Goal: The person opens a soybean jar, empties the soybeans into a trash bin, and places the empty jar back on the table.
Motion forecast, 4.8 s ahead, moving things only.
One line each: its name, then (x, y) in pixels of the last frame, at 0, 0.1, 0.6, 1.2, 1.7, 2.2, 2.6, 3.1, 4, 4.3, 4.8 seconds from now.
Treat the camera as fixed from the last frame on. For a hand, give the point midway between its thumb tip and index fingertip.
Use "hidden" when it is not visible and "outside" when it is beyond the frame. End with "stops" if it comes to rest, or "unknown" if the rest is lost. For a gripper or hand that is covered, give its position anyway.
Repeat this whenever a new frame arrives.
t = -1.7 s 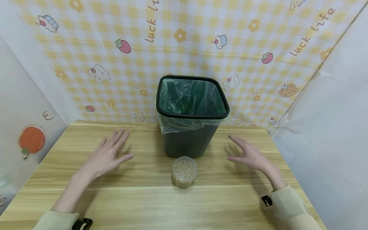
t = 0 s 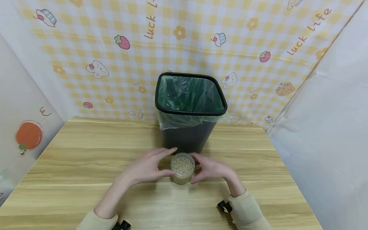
clear plastic jar: (182, 171) (182, 171) (182, 170) (183, 169) (181, 169) (181, 168) (180, 162) (180, 159) (181, 173) (179, 168) (179, 164)
round clear plastic lid: (183, 165) (183, 165) (182, 165) (183, 164) (181, 166) (180, 165) (179, 159) (179, 156) (180, 169) (178, 165) (178, 161)
yellow soybeans: (182, 169) (182, 169) (182, 168) (183, 167) (181, 168) (181, 167) (180, 161) (179, 159) (181, 171) (179, 167) (179, 163)
left hand: (174, 162) (176, 162) (179, 165) (181, 165) (182, 167) (180, 166) (179, 161) (176, 158) (180, 170) (179, 166) (179, 160)
right hand: (185, 170) (184, 171) (181, 170) (181, 170) (180, 171) (180, 169) (177, 164) (178, 161) (179, 172) (176, 169) (176, 166)

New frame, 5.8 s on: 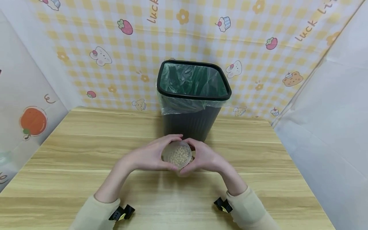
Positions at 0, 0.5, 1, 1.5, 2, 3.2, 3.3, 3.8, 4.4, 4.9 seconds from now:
clear plastic jar: (179, 158) (179, 157) (177, 169) (178, 158) (177, 153) (177, 154) (177, 154) (177, 153) (187, 156) (202, 153)
round clear plastic lid: (177, 155) (178, 153) (176, 165) (176, 155) (176, 150) (175, 152) (175, 151) (175, 149) (158, 153) (164, 168)
yellow soybeans: (179, 157) (179, 155) (177, 167) (178, 157) (177, 152) (176, 154) (176, 153) (176, 152) (187, 155) (202, 151)
left hand: (179, 154) (177, 152) (175, 168) (176, 155) (174, 152) (175, 153) (175, 152) (174, 150) (158, 154) (163, 171)
right hand: (177, 160) (176, 158) (176, 168) (175, 159) (175, 155) (175, 158) (175, 157) (175, 158) (186, 159) (201, 154)

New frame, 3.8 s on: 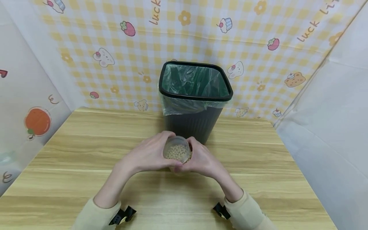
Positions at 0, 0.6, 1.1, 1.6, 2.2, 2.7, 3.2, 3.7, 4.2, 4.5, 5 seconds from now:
clear plastic jar: (178, 153) (189, 157) (204, 153) (214, 148) (226, 145) (248, 138) (265, 115) (269, 88) (249, 63) (236, 57) (219, 56)
round clear plastic lid: (177, 149) (160, 153) (165, 168) (168, 175) (167, 177) stops
yellow soybeans: (178, 153) (188, 155) (203, 151) (214, 147) (226, 143) (248, 137) (264, 116) (269, 90) (247, 66) (235, 61) (219, 60)
left hand: (176, 150) (160, 154) (165, 171) (167, 177) (167, 178) (164, 156) (157, 121) (155, 91) (160, 90) stops
right hand: (176, 158) (187, 159) (202, 155) (212, 151) (225, 146) (248, 136) (265, 112) (268, 84) (246, 57) (232, 51) (213, 51)

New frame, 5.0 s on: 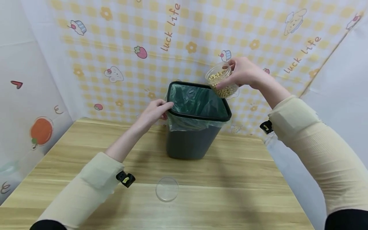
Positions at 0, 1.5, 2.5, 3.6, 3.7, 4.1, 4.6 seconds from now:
clear plastic jar: (222, 81) (212, 86) (214, 87) stops
yellow soybeans: (222, 84) (211, 92) (207, 93) (205, 93) stops
right hand: (217, 76) (206, 85) (207, 87) stops

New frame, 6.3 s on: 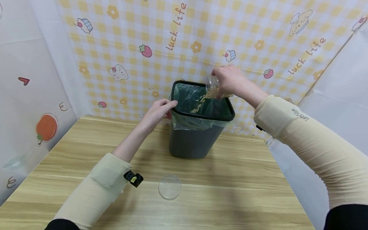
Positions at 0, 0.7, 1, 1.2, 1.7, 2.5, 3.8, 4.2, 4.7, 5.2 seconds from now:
clear plastic jar: (219, 86) (216, 86) (216, 87) (216, 86) (214, 86) (213, 85) (234, 86) (254, 103) (247, 141) (215, 165)
yellow soybeans: (207, 96) (204, 100) (202, 103) (203, 104) hidden hidden hidden hidden hidden hidden
right hand: (212, 87) (211, 89) (211, 89) (211, 88) (209, 80) (210, 82) (232, 86) (254, 102) (246, 141) (216, 165)

